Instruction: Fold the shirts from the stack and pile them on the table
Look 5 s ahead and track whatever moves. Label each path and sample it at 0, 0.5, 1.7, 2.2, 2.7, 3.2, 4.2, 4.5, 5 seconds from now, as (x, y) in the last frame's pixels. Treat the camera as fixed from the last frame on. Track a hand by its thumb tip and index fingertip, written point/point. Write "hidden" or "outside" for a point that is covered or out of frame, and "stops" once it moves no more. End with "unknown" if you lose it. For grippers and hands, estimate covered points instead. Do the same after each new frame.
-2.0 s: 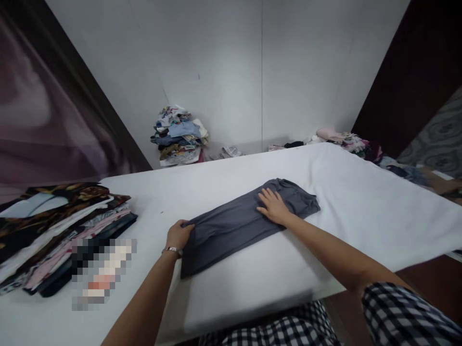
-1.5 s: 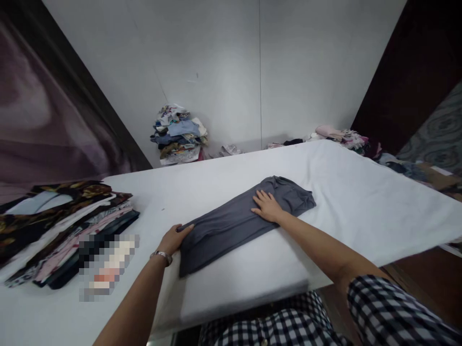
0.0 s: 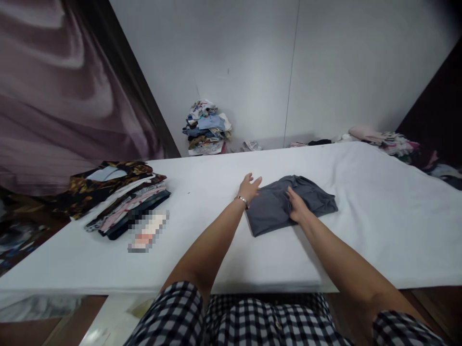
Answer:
gray shirt: (285, 204) (285, 205) (251, 223) (250, 225) (251, 225) (248, 224) (242, 226) (242, 226) (249, 222)
right hand: (286, 188)/(274, 190) (281, 197)/(280, 182) (224, 229)/(227, 210) (242, 218)/(244, 205) (244, 250)/(246, 231) (224, 259)/(228, 238) (226, 240)/(228, 222) (225, 236)/(230, 218) (237, 217)/(236, 209)

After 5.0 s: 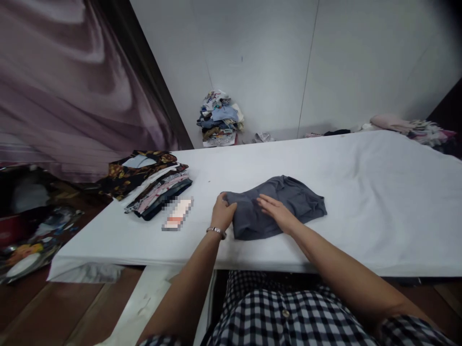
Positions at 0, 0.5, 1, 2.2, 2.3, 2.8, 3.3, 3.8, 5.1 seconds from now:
gray shirt: (273, 206) (283, 203) (284, 202) (282, 203) (282, 203) (280, 197) (288, 193) (286, 213) (284, 214)
left hand: (235, 204)/(228, 193) (253, 193)/(246, 189) (254, 187)/(246, 183) (270, 188)/(266, 182) (271, 189)/(267, 186) (269, 180)/(268, 180) (267, 208)/(268, 199) (255, 200)/(260, 208) (284, 226)/(283, 207)
right hand: (261, 201)/(258, 194) (284, 197)/(282, 193) (286, 210)/(290, 197) (292, 212)/(293, 216) (289, 209)/(289, 216) (290, 198)/(291, 198) (307, 213)/(306, 209) (325, 214)/(324, 205) (284, 227)/(281, 206)

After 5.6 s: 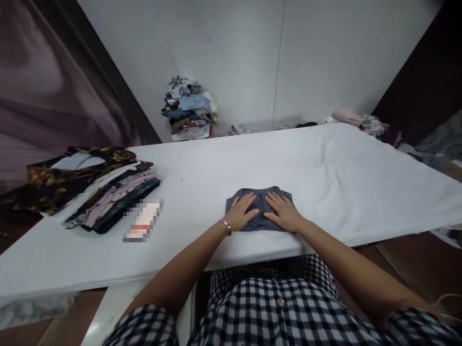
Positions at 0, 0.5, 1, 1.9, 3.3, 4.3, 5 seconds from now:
gray shirt: (261, 208) (258, 209) (266, 206) (264, 208) (264, 208) (259, 207) (350, 166)
left hand: (257, 210)/(257, 197) (235, 206)/(236, 203) (243, 221)/(242, 227) (239, 206)/(236, 197) (243, 203)/(237, 201) (247, 203)/(246, 206) (334, 164)/(328, 162)
right hand: (266, 213)/(264, 197) (270, 206)/(268, 190) (247, 217)/(242, 211) (286, 200)/(284, 190) (282, 198)/(282, 191) (279, 204)/(285, 185) (378, 159)/(388, 145)

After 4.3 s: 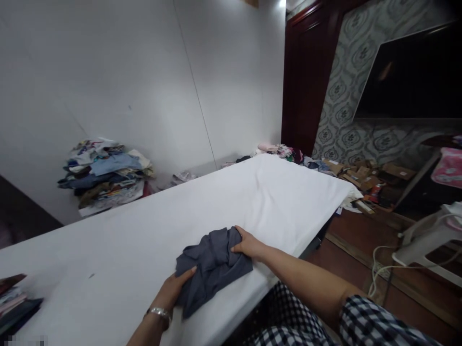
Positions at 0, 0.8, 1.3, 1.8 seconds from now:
gray shirt: (212, 264) (276, 189) (284, 189) (286, 189)
left hand: (196, 267)/(197, 272) (265, 191)/(261, 190) unknown
right hand: (231, 250)/(234, 225) (288, 179)/(290, 168) (290, 175)/(292, 171) (278, 188)/(281, 182)

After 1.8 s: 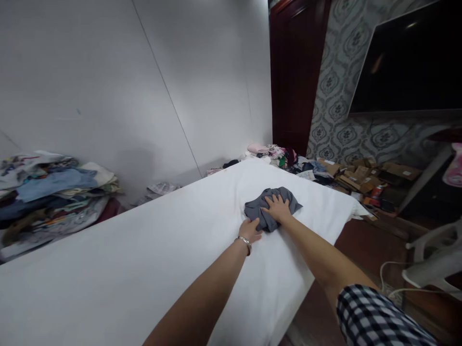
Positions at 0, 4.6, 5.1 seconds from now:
black and gold floral shirt: hidden (138, 343) outside
right hand: (261, 207)/(265, 198) (248, 286)/(235, 286) (219, 289)/(222, 276)

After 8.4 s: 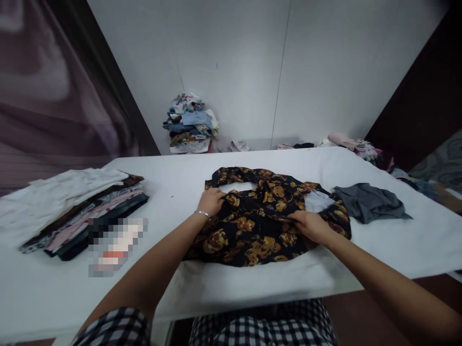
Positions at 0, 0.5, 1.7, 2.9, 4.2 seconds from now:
black and gold floral shirt: (263, 219) (269, 231) (262, 232) (265, 229) (260, 217)
left hand: (222, 198)/(225, 197) (227, 275)/(229, 279) (194, 176)/(194, 177) (182, 234)/(173, 232) (220, 196)/(213, 193)
right hand: (296, 224)/(285, 220) (329, 264)/(308, 258) (308, 176)/(309, 175) (312, 265)/(299, 248) (301, 185)/(305, 177)

